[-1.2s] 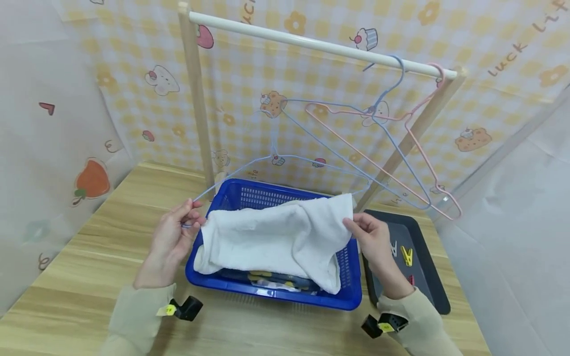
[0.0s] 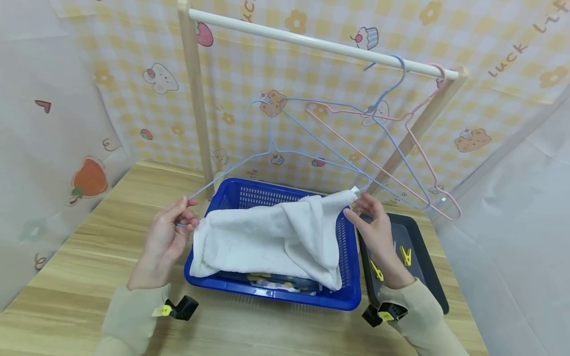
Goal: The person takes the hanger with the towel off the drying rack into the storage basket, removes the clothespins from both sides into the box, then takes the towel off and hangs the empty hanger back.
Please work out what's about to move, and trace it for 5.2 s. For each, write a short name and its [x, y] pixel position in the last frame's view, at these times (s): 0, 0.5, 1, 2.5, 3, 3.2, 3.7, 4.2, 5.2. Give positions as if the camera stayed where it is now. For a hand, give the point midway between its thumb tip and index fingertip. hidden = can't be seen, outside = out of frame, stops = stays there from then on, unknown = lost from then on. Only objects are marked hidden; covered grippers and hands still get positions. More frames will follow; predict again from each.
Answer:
light blue wire hanger: [275, 177] [266, 175] [274, 177] [267, 170] [261, 161] [267, 169] [280, 189] [290, 197] [310, 135]
white towel: [276, 238] [273, 237] [278, 239] [279, 231] [279, 247] stops
left hand: [185, 199] [180, 197] [187, 197] [177, 195] [171, 191] [174, 193] [184, 199] [192, 199] [203, 219]
right hand: [349, 205] [338, 237] [338, 240] [340, 248] [346, 257] [345, 250] [375, 201] [377, 211] [386, 167]

